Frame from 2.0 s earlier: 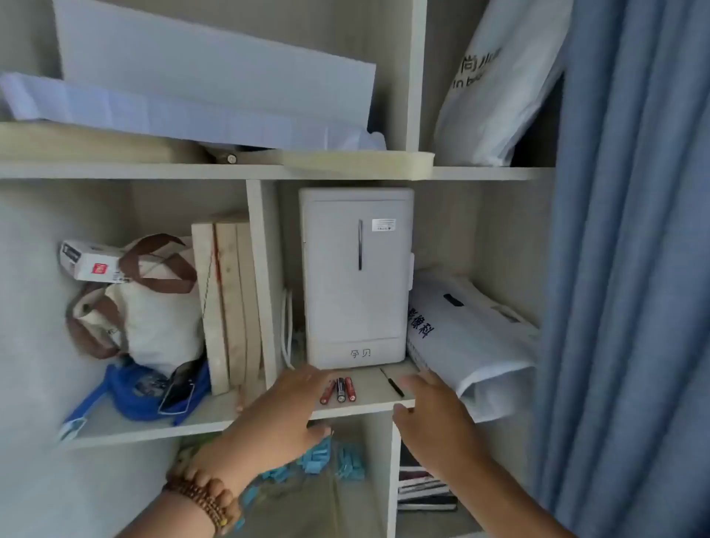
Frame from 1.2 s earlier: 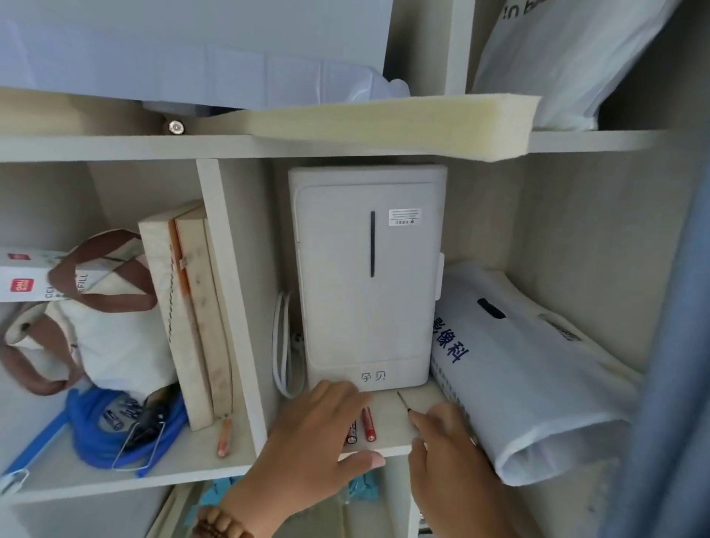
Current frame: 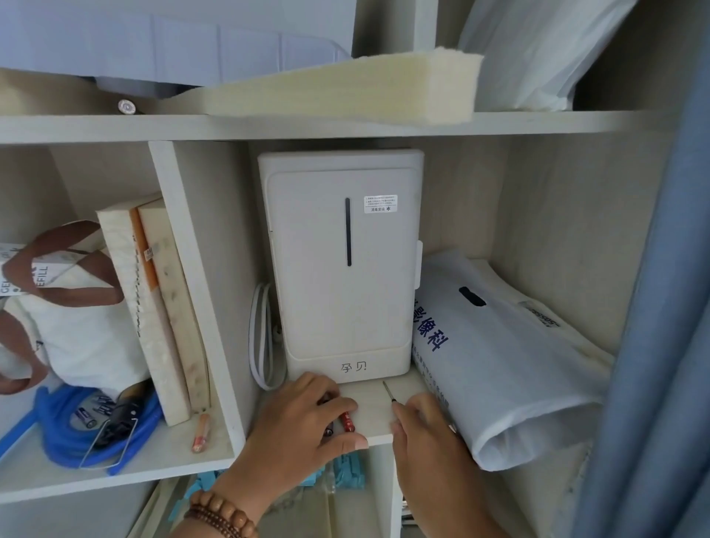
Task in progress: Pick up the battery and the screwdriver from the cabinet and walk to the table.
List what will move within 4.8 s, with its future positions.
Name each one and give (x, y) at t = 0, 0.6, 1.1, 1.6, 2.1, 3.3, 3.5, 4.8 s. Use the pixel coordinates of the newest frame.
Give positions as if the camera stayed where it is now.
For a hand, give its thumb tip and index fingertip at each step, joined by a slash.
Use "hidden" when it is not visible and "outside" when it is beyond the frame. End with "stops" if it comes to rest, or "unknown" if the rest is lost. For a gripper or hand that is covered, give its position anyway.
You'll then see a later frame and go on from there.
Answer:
bunch of three red and blue batteries: (337, 424) (332, 428) (232, 500) hidden hidden hidden hidden hidden
small black screwdriver: (395, 403) (385, 412) (329, 438) outside hidden hidden hidden hidden
left hand: (367, 438)/(357, 402) (365, 446)/(355, 413) (279, 505)/(259, 465) unknown
right hand: (395, 430)/(399, 433) (387, 467)/(392, 448) (322, 458)/(325, 465) outside unknown

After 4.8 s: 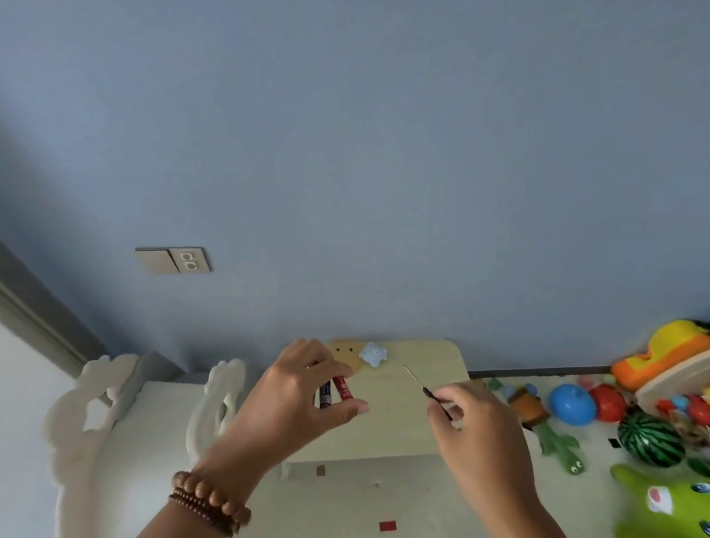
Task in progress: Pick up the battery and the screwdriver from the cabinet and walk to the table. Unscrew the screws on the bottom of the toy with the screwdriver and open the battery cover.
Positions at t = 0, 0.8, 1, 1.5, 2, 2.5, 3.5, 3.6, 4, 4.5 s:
bunch of three red and blue batteries: (331, 392) (357, 402) (352, 405) (348, 405) (347, 407) (346, 407) (347, 401) stops
small black screwdriver: (428, 393) (391, 400) (388, 394) (384, 395) (383, 396) (383, 396) (383, 394) (383, 394) (388, 399) (406, 400)
pale blue airplane toy: (374, 355) (374, 355) (374, 355) (374, 355) (374, 355) (374, 355) (380, 355) (381, 355) (378, 381) (378, 398)
pale blue battery cover: hidden hidden hidden hidden hidden hidden hidden hidden (377, 379) (377, 396)
left hand: (369, 409)/(354, 372) (369, 408)/(361, 396) (364, 410)/(357, 401) (360, 414)/(357, 398) (355, 412)/(356, 403) (353, 411)/(356, 400) (382, 367)/(384, 346) (380, 362)/(384, 345) (382, 383)/(382, 370) (379, 388)/(385, 383)
right hand: (428, 406)/(428, 408) (389, 404)/(390, 404) (386, 398)/(387, 398) (382, 401)/(385, 400) (382, 403)/(386, 399) (381, 404)/(384, 400) (379, 401)/(385, 403) (379, 402)/(385, 404) (389, 402)/(390, 404) (406, 415)/(408, 412)

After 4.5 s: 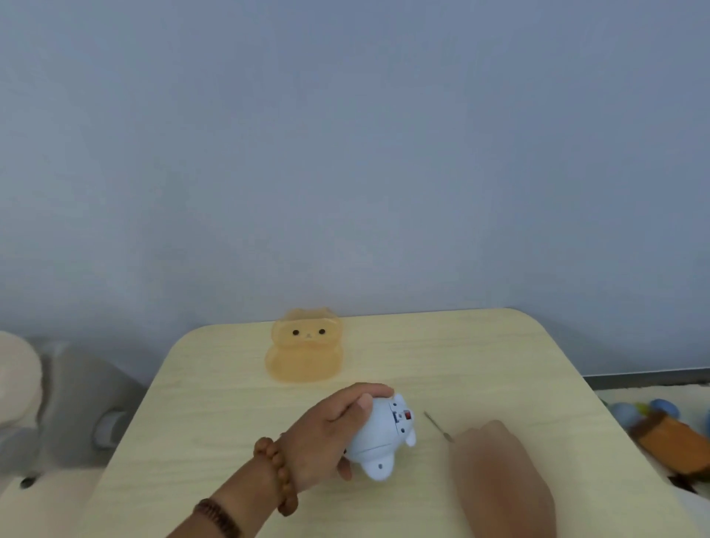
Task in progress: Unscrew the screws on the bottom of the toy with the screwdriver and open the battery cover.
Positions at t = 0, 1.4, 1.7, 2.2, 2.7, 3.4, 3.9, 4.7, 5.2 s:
small black screwdriver: (447, 436) (424, 427) (425, 428) (431, 432) (420, 430) (416, 431) (422, 426) (415, 440) (417, 439)
pale blue airplane toy: (375, 433) (381, 446) (381, 445) (383, 446) (387, 448) stops
pale blue battery cover: (373, 425) (377, 438) (376, 438) (378, 439) (383, 441) stops
left hand: (375, 400)/(392, 389) (395, 472)/(392, 412) (395, 473)/(391, 411) (396, 474)/(393, 413) (401, 475)/(398, 411) stops
right hand: (449, 475)/(457, 467) (439, 427)/(434, 434) (442, 429)/(436, 435) (444, 430)/(440, 441) (445, 423)/(436, 420) (435, 414)/(425, 413) (437, 420)/(436, 415) (414, 419)/(437, 421) (417, 412)/(454, 428)

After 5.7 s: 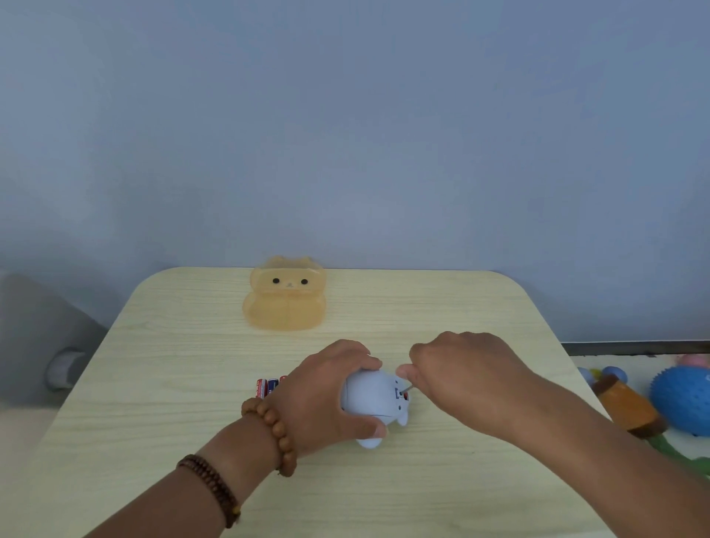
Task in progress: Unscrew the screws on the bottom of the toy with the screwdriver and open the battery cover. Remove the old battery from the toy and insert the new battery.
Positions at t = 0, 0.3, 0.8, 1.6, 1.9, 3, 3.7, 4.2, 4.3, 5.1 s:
small black screwdriver: (410, 387) (417, 388) (420, 396) (458, 376) stops
pale blue airplane toy: (372, 399) (371, 401) (374, 403) (370, 400) (365, 399) (384, 393) (390, 396) (382, 404) (381, 404) (368, 399)
pale blue battery cover: (369, 393) (368, 394) (372, 396) (366, 391) (360, 391) hidden hidden (381, 396) (379, 396) (215, 378)
left hand: (386, 429)/(384, 360) (386, 430)/(383, 362) (388, 434)/(388, 364) (383, 430)/(383, 363) (378, 431)/(379, 364) (408, 389)/(386, 372) (411, 390)/(400, 374) (396, 412)/(407, 366) (398, 417)/(405, 366) (254, 369)/(197, 363)
right hand: (400, 362)/(440, 376) (413, 388)/(427, 380) (420, 383)/(452, 399) (449, 389)/(457, 384) (445, 372)/(454, 360) (386, 430)/(369, 374) (390, 428)/(379, 393) (372, 428)/(376, 386) (373, 427)/(377, 385) (373, 437)/(377, 369)

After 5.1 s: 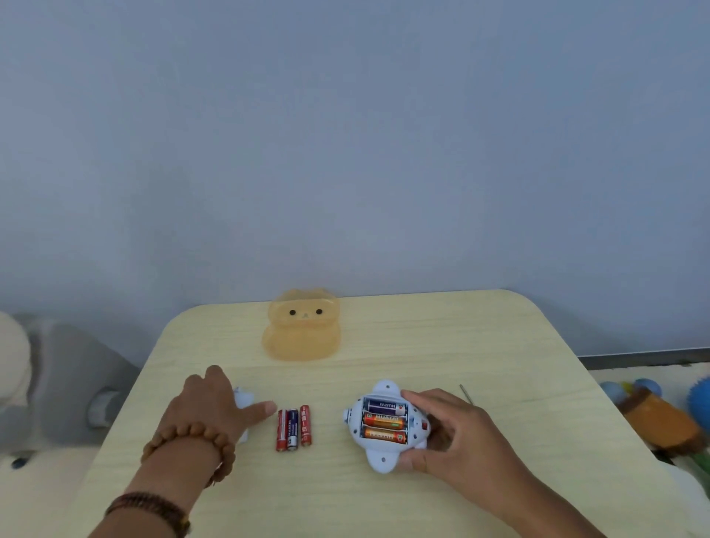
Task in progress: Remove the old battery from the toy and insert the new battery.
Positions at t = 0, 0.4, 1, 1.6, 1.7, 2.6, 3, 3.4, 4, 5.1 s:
bunch of three red and blue batteries: (293, 428) (293, 428) (333, 421) (298, 409) stops
pale blue airplane toy: (385, 425) (386, 424) (384, 424) (384, 423) (385, 424) (396, 427) (399, 428) (389, 424) (378, 419) (381, 419)
dark blue battery: (385, 407) (385, 407) (385, 407) (385, 407) (385, 407) hidden hidden (391, 391) (287, 324) (283, 340)
left hand: (275, 400)/(222, 396) (282, 402)/(223, 398) (359, 453)/(357, 409) (361, 418)/(357, 375) (383, 394)/(377, 358) (409, 404)/(402, 395) (396, 412)/(399, 404) (401, 390)/(402, 386) (297, 339)/(294, 301) (316, 346)/(315, 321)

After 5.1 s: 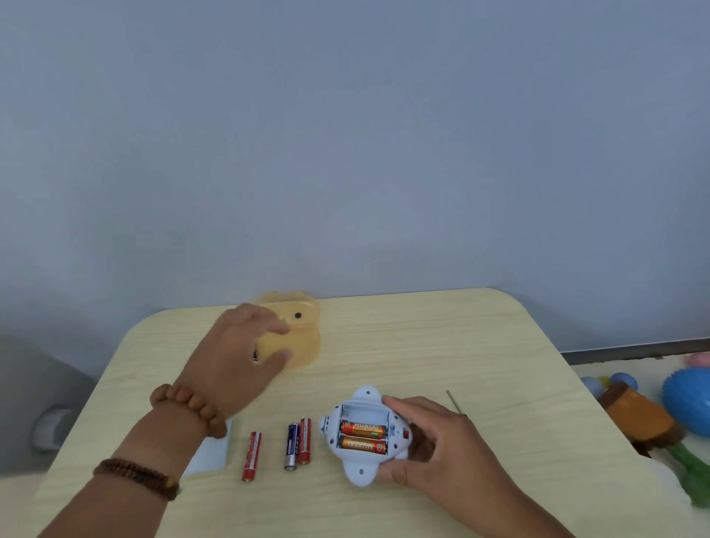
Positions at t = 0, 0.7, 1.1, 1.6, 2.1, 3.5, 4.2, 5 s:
orange battery: (364, 430) (364, 430) (370, 428) (371, 426) (362, 427) (368, 437) (383, 337) (266, 342)
left hand: (293, 356)/(292, 328) (351, 453)/(370, 393) (353, 449)/(369, 391) (352, 448)/(367, 396) (350, 446)/(363, 399) (348, 454)/(363, 396) (351, 455)/(362, 399) (353, 451)/(367, 389)
right hand: (376, 473)/(374, 400) (355, 435)/(360, 408) (348, 427)/(356, 397) (345, 423)/(351, 403) (336, 423)/(350, 402) (351, 447)/(354, 435) (371, 354)/(378, 325) (252, 365)/(261, 330)

